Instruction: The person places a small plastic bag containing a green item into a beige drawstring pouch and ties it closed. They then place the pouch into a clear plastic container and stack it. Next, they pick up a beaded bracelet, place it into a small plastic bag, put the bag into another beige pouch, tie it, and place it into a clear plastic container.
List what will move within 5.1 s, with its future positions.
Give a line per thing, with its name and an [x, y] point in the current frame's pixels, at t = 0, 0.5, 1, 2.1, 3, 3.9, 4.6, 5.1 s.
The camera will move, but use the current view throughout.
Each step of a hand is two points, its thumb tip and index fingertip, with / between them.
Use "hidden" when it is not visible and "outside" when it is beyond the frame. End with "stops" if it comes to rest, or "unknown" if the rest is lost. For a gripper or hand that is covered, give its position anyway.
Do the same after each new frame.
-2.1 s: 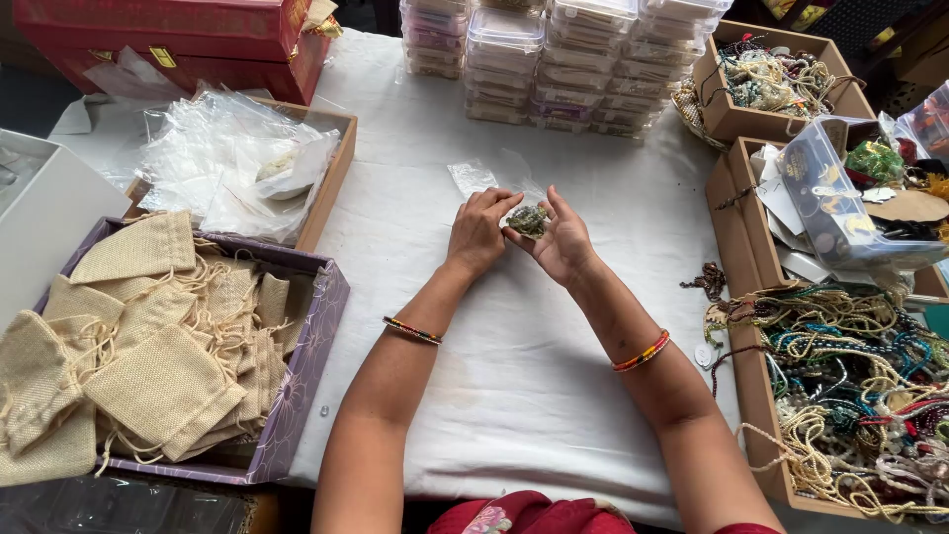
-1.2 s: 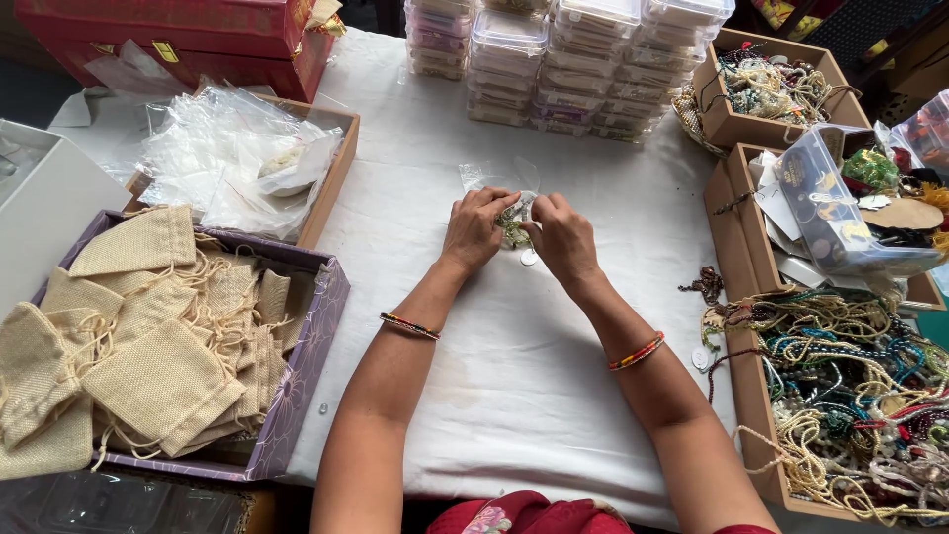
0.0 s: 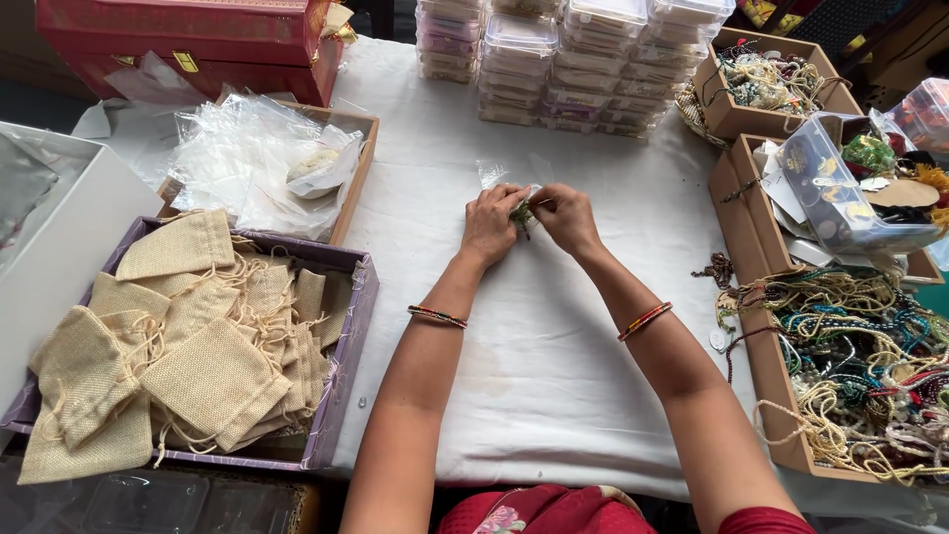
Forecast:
green beaded bracelet: [520, 214] [513, 202] [540, 248] [547, 208] hidden [523, 257] [537, 250] [528, 252]
small clear plastic bag: [509, 185] [516, 192] [564, 214] [553, 222] [547, 198] [526, 251] [535, 235] [527, 252]
left hand: [504, 224]/[527, 196] [499, 198]/[522, 183] [554, 209]/[533, 208] [514, 272]/[519, 250] [511, 194]/[510, 197] [506, 255]/[505, 232] [545, 256]/[542, 235] [516, 236]/[522, 231]
right hand: [534, 206]/[533, 200] [535, 213]/[527, 208] [579, 217]/[604, 205] [527, 257]/[532, 213] [585, 198]/[581, 198] [537, 264]/[544, 248] [552, 220]/[535, 212] [538, 233]/[538, 221]

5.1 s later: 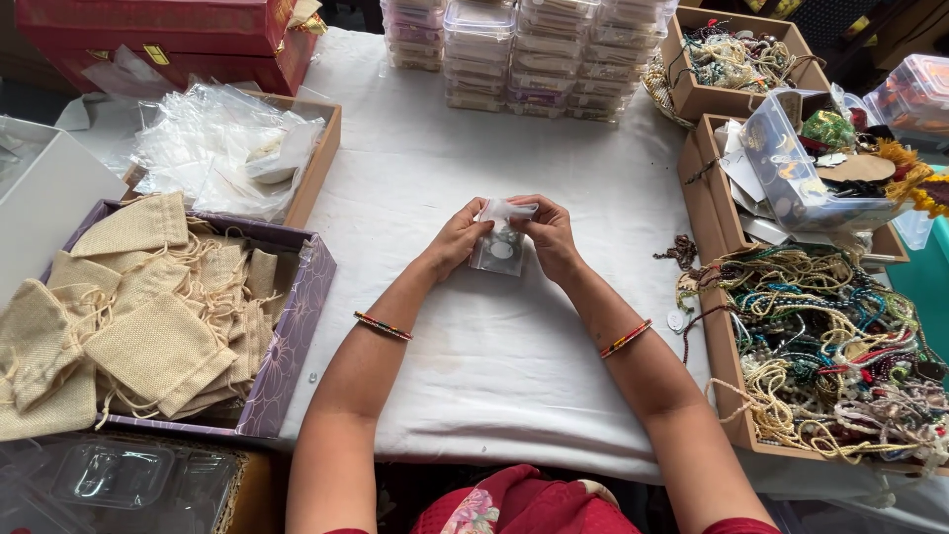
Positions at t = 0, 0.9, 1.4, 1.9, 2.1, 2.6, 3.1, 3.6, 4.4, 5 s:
green beaded bracelet: [503, 237] [496, 233] [493, 228] [493, 233] [492, 232] [493, 233] [492, 230] [532, 193] [537, 194] [502, 233]
small clear plastic bag: [501, 237] [496, 222] [497, 223] [497, 227] [496, 227] [497, 227] [496, 225] [537, 188] [543, 188] [502, 228]
beige drawstring pouch: hidden hidden hidden hidden hidden [173, 227] [334, 211] [460, 198] [453, 173] [461, 176]
beige drawstring pouch: hidden hidden hidden hidden hidden [191, 272] [215, 245] [240, 268] stops
left hand: [491, 222]/[498, 217] [494, 207]/[492, 204] [306, 205]/[291, 198] [228, 282]/[161, 252] [260, 271]/[206, 264] [160, 227]/[169, 255] [300, 97]/[293, 93] [486, 240]/[479, 237] [487, 200]/[494, 194] [476, 213]/[494, 193]
right hand: [510, 219]/[511, 206] [515, 207]/[507, 184] [510, 210]/[495, 207] [511, 212]/[498, 212] [510, 213]/[498, 211] [512, 212]/[498, 211] [509, 210]/[497, 209] [558, 183]/[551, 178] [564, 178]/[555, 169] [507, 218]/[506, 210]

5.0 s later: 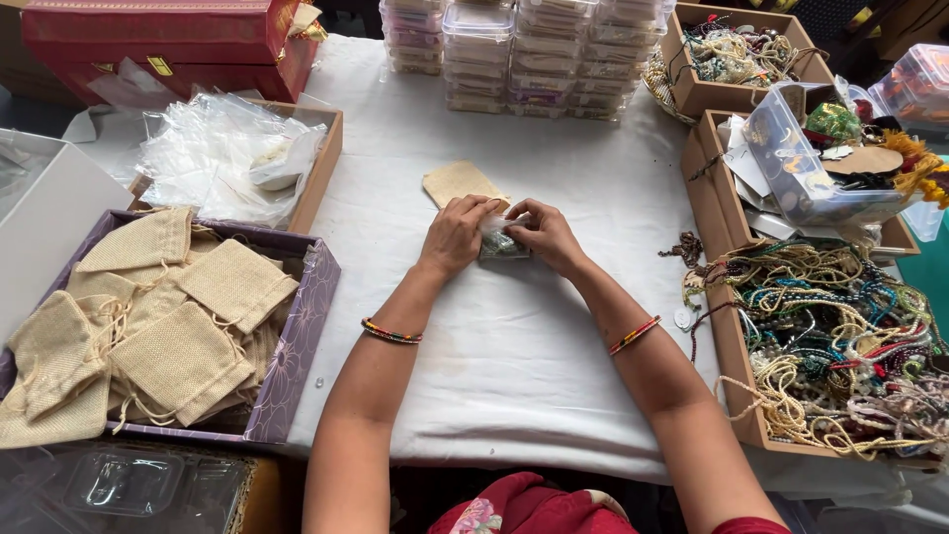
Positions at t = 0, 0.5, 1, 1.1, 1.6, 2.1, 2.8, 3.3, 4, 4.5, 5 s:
beige drawstring pouch: [461, 187] [462, 183] [463, 181] [465, 182] [464, 186] [477, 181] [486, 178] [475, 181] [494, 205] [488, 220] [506, 207]
left hand: [477, 223]/[495, 202] [478, 224]/[502, 199] [476, 222]/[478, 201] [478, 221]/[479, 205] [479, 216]/[486, 209] [471, 222]/[470, 207] [468, 211]/[469, 208] [467, 203]/[468, 199] [476, 177]/[477, 174] [472, 161]/[464, 153] [481, 190]/[459, 148]
right hand: [507, 227]/[507, 219] [519, 213]/[526, 210] [510, 217]/[515, 216] [508, 225]/[516, 209] [493, 245]/[484, 219] [489, 222]/[488, 213] [501, 224]/[495, 197] [500, 208]/[501, 194] [527, 189]/[517, 190] [495, 190]/[504, 190] [514, 168]/[523, 170]

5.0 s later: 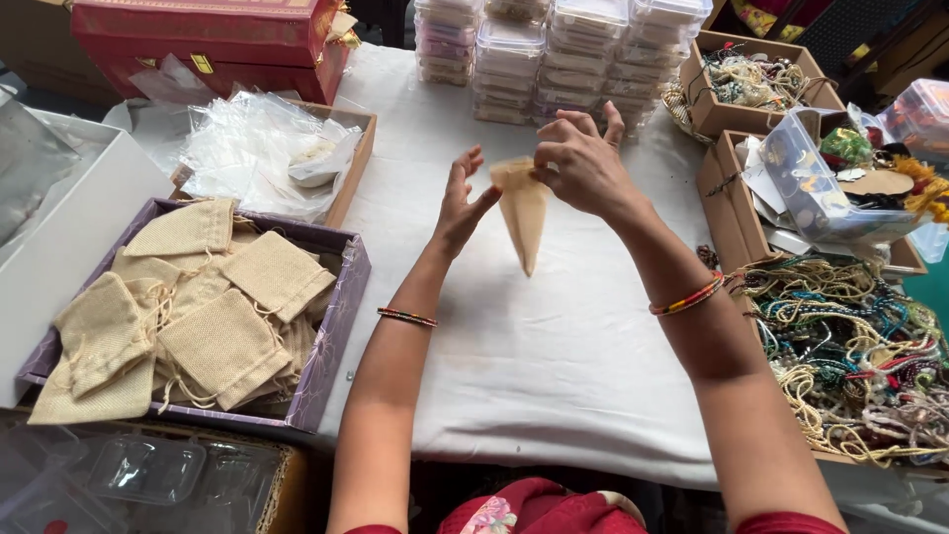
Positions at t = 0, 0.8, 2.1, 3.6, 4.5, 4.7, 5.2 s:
beige drawstring pouch: [522, 212] [509, 198] [538, 215] [542, 221] [545, 224] stops
left hand: [499, 194]/[478, 154] [510, 219]/[517, 200] [537, 252]/[560, 253] [538, 241]/[534, 228] [535, 240]/[530, 232] [532, 240]/[532, 231] [523, 262]/[536, 251]
right hand: [532, 175]/[540, 177] [536, 199]/[536, 167] [591, 253]/[575, 244] [551, 246]/[539, 236] [554, 242]/[550, 235] [557, 238]/[547, 236] [550, 267]/[547, 255]

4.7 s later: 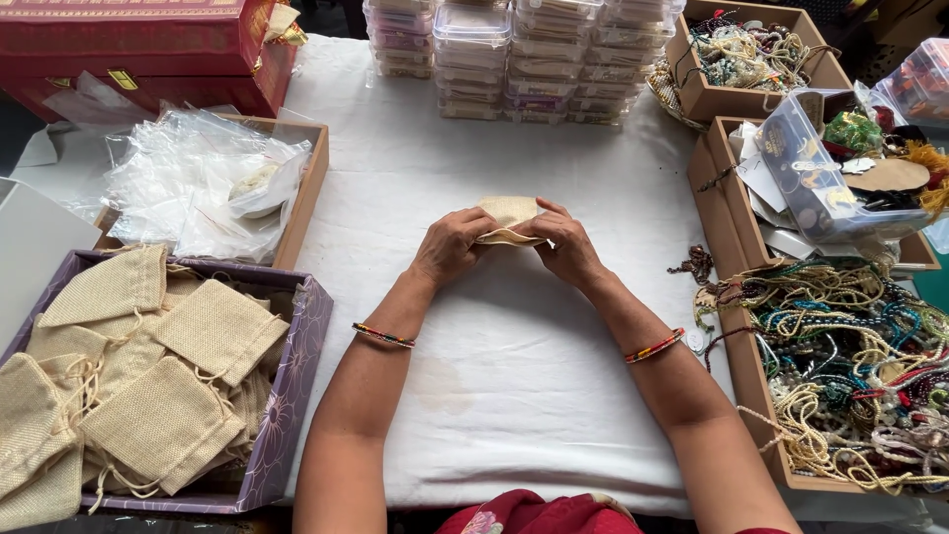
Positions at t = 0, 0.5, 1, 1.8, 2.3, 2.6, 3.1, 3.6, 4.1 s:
left hand: [498, 239]/[497, 229] [491, 262]/[503, 251] [499, 267]/[505, 256] [505, 269]/[506, 256] [502, 265]/[499, 249] [505, 255]/[499, 241] [493, 254]/[500, 244] [496, 235]/[494, 233] [496, 213]/[491, 207]
right hand: [525, 234]/[514, 234] [520, 265]/[516, 253] [524, 264]/[514, 249] [520, 264]/[515, 251] [514, 252]/[516, 244] [512, 260]/[514, 244] [526, 252]/[518, 242] [532, 251]/[513, 227] [530, 221]/[518, 183]

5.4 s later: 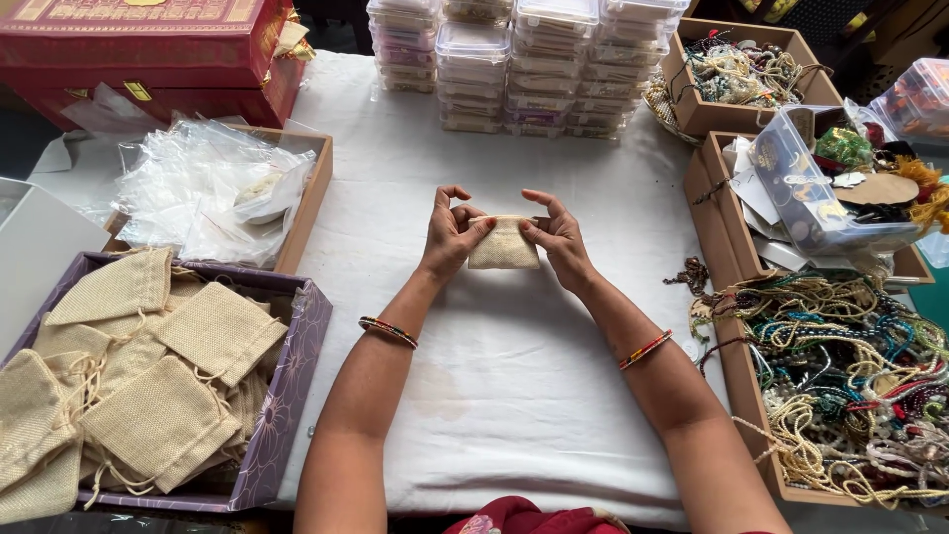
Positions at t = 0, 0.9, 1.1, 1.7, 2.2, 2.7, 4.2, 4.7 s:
left hand: [492, 218]/[471, 197] [492, 225]/[487, 231] [505, 237]/[485, 218] [507, 235]/[492, 228] [497, 233]/[498, 226] [498, 250]/[490, 239] [504, 235]/[502, 232] [498, 223]/[495, 218]
right hand: [522, 222]/[524, 193] [525, 223]/[509, 216] [515, 240]/[510, 226] [527, 231]/[527, 226] [518, 241]/[517, 237] [519, 240]/[519, 235] [521, 228]/[511, 217] [510, 233]/[508, 233]

